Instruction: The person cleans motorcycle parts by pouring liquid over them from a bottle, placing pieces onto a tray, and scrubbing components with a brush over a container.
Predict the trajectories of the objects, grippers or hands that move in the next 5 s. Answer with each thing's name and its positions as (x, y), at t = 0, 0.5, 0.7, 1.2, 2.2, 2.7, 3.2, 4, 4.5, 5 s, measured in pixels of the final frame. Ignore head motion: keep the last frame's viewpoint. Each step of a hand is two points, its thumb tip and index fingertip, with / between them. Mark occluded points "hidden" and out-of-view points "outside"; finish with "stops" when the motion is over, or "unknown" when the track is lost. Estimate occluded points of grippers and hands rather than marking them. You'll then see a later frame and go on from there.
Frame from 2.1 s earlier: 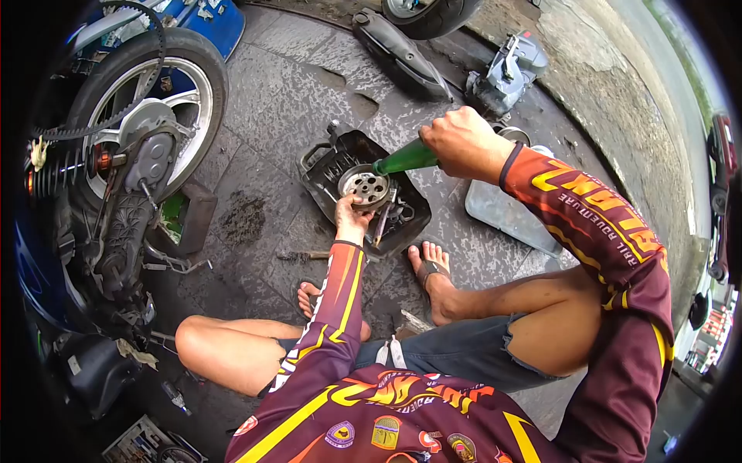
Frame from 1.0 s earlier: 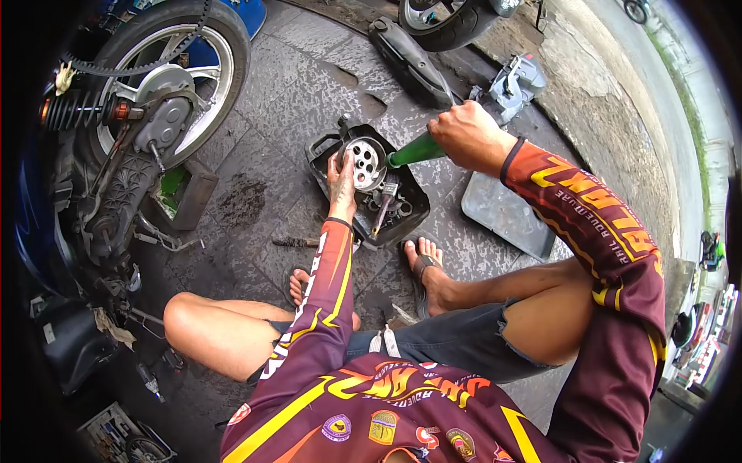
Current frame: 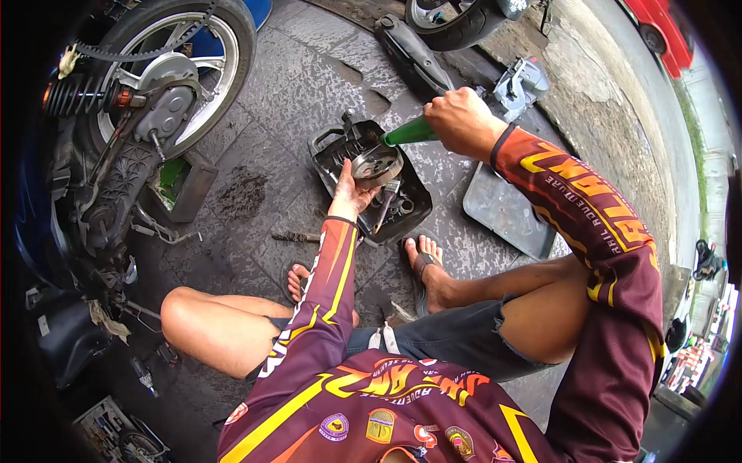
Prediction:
green plastic bottle: (417, 130) (415, 124) (416, 126) (428, 133) (447, 129) (456, 139) (449, 134) (443, 123) (449, 128) (436, 129)
round metal clutch bell with holes: (377, 166) (374, 165) (378, 160) (370, 153) (368, 153) (384, 143) (375, 145) (364, 160) (368, 139) (372, 139)
left hand: (345, 159)/(367, 162) (345, 156)/(362, 153) (346, 150)/(363, 144) (374, 143)/(359, 135) (394, 135)/(368, 132) (395, 153)/(382, 135) (383, 160)/(363, 148) (377, 141)/(360, 146) (364, 145)/(359, 132) (346, 126)/(360, 122)
right hand: (445, 125)/(445, 119) (444, 119)/(443, 113) (448, 123)/(446, 115) (455, 129)/(454, 124) (472, 127)/(473, 123) (486, 140)/(485, 134) (481, 130)/(480, 125) (466, 116)/(469, 112) (471, 120)/(476, 115) (466, 122)/(464, 117)

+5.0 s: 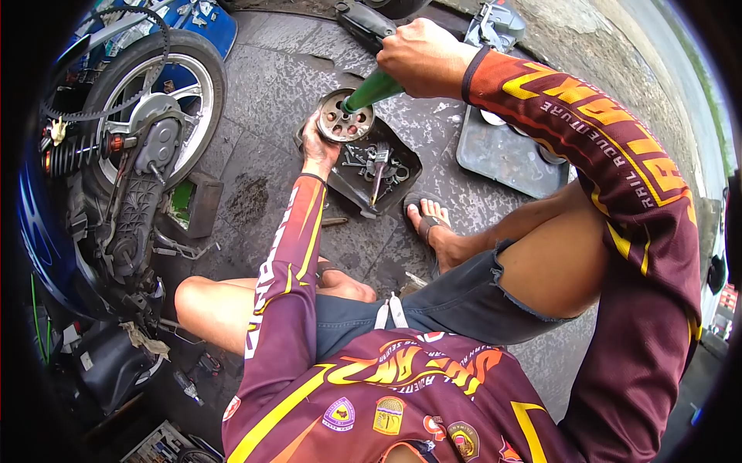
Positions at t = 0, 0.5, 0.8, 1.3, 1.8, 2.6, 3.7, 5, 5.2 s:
green plastic bottle: (380, 86) (390, 75) (393, 80) (396, 77) (397, 84) (397, 87) (378, 88) (371, 77) (379, 87)
left hand: (316, 111)/(330, 104) (334, 106)/(351, 107) (332, 107)/(338, 116) (326, 107)/(340, 105) (337, 111)/(335, 109) (361, 129)/(343, 128) (356, 125)/(342, 124) (309, 115)/(331, 112) (318, 110)/(329, 111)
right hand: (409, 70)/(406, 65) (416, 59)/(417, 55) (414, 63)/(419, 61) (421, 59)/(422, 56) (422, 65)/(424, 61) (425, 67)/(424, 64) (404, 75)/(411, 71) (409, 62)/(404, 55) (412, 71)/(407, 65)

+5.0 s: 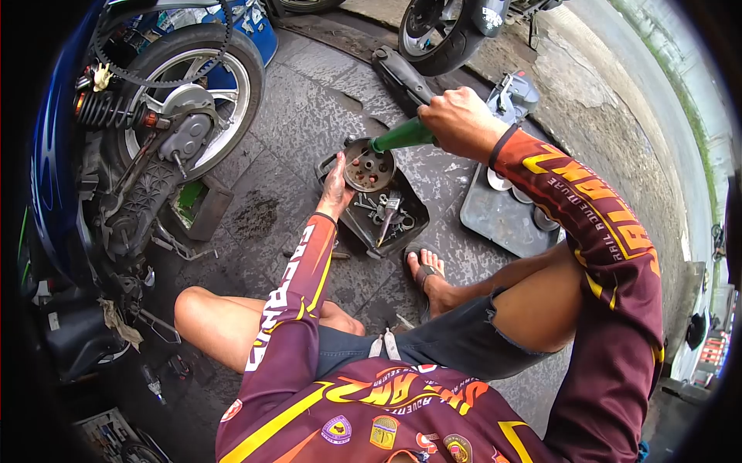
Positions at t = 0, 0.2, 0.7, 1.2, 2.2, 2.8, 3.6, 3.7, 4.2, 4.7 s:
green plastic bottle: (410, 133) (414, 143) (421, 141) (433, 117) hidden (417, 130) (465, 161) (488, 176) (565, 303) (560, 306)
round metal clutch bell with holes: (369, 166) (367, 164) (373, 160) (378, 153) (367, 152) (371, 150) (374, 169) (374, 171) (397, 159) (497, 184)
left hand: (338, 152)/(358, 153) (350, 150)/(358, 153) (377, 169)/(366, 165) (388, 185)/(385, 171) (376, 184)/(372, 171) (381, 169)/(370, 160) (376, 181)/(364, 173) (379, 188)/(366, 179) (409, 192)/(402, 177) (494, 208)/(501, 197)
right hand: (445, 126)/(442, 120) (445, 135)/(442, 129) (452, 131)/(453, 126) (462, 108)/(467, 105) unknown

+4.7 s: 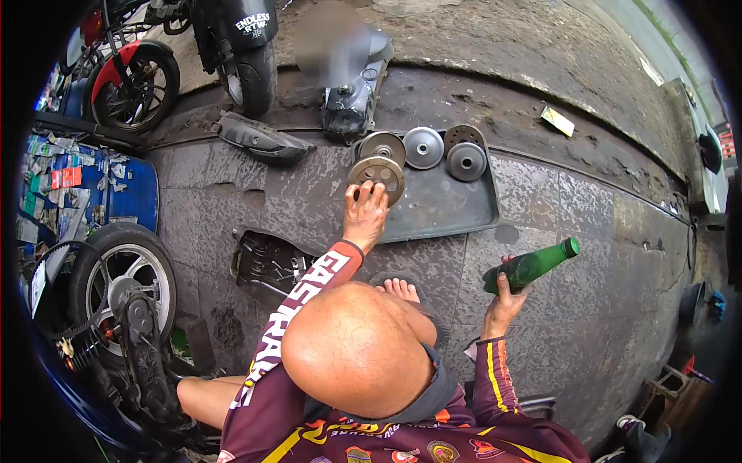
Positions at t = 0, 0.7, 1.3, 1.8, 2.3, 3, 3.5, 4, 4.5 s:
green plastic bottle: (527, 267) (530, 259) (488, 259) (478, 257) (464, 259) stops
round metal clutch bell with holes: (377, 181) (386, 170) (392, 171) stops
wooden-handled cleaning brush: (304, 285) (304, 285) (304, 285) (304, 285) (304, 285) (303, 297) (293, 249) (277, 256) (271, 257)
small metal variator ramp plate: hidden hidden hidden hidden hidden hidden (291, 272) (274, 276) (260, 275)
left hand: (386, 211)/(383, 197) (395, 193)/(394, 184) (382, 206)/(390, 190) (381, 210)/(386, 193) (333, 239)/(327, 225) (301, 272)/(301, 271) (283, 273)/(282, 273) (265, 273)/(262, 273) (249, 278)/(249, 279)
right hand: (501, 272)/(525, 259) (499, 267)/(520, 255) (464, 265)/(488, 255) (461, 260)/(484, 244) (481, 295)/(493, 288) (306, 284)/(298, 284) (289, 254)/(290, 249) (275, 259)/(274, 253) (273, 261)/(269, 253)

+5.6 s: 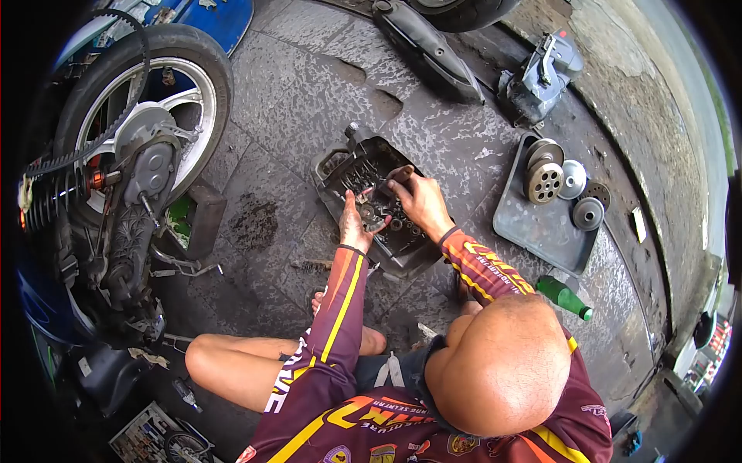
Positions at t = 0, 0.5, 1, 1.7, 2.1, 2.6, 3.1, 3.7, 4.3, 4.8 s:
wooden-handled cleaning brush: (394, 179) (400, 181) (392, 189) (398, 186) (384, 192) (387, 191) (393, 181) (391, 191) (393, 187) (386, 191)
left hand: (347, 190)/(372, 188) (348, 190)/(374, 190) (335, 188)/(362, 184) (328, 190)/(354, 182) (337, 193)/(363, 186) (340, 193)/(366, 187) (346, 192)/(372, 190) (334, 194)/(361, 189) (340, 187)/(353, 185) (326, 188)/(364, 181)
right hand: (393, 184)/(395, 180) (400, 181)/(401, 174) (388, 196)/(392, 193) (396, 191)/(395, 184) (382, 199)/(380, 192) (386, 196)/(383, 190) (389, 184)/(393, 182) (387, 198)/(386, 191) (394, 193)/(394, 185) (381, 198)/(380, 195)

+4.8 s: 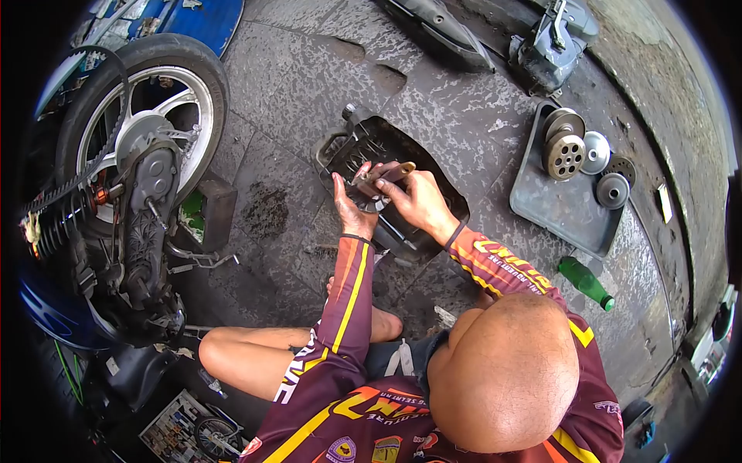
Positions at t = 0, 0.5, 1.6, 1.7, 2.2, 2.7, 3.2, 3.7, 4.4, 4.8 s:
wooden-handled cleaning brush: (387, 175) (381, 194) (413, 166) (404, 179) (403, 173) (408, 177) (413, 170) (404, 159) (404, 160) (409, 156)
left hand: (328, 173)/(369, 162) (323, 176)/(362, 162) (316, 178)/(349, 163) (317, 176)/(349, 162) (315, 176)/(342, 161) (319, 183)/(347, 173) (322, 173)/(350, 157) (336, 166)/(365, 159) stops
right hand: (383, 182)/(383, 179) (381, 206)/(379, 198) (408, 170)/(407, 167) (401, 186)/(399, 185) (400, 176)/(397, 174) (407, 178)/(406, 178) (407, 174)/(406, 172) (398, 162)/(397, 158) (402, 166)/(402, 163) (407, 156)/(406, 155)

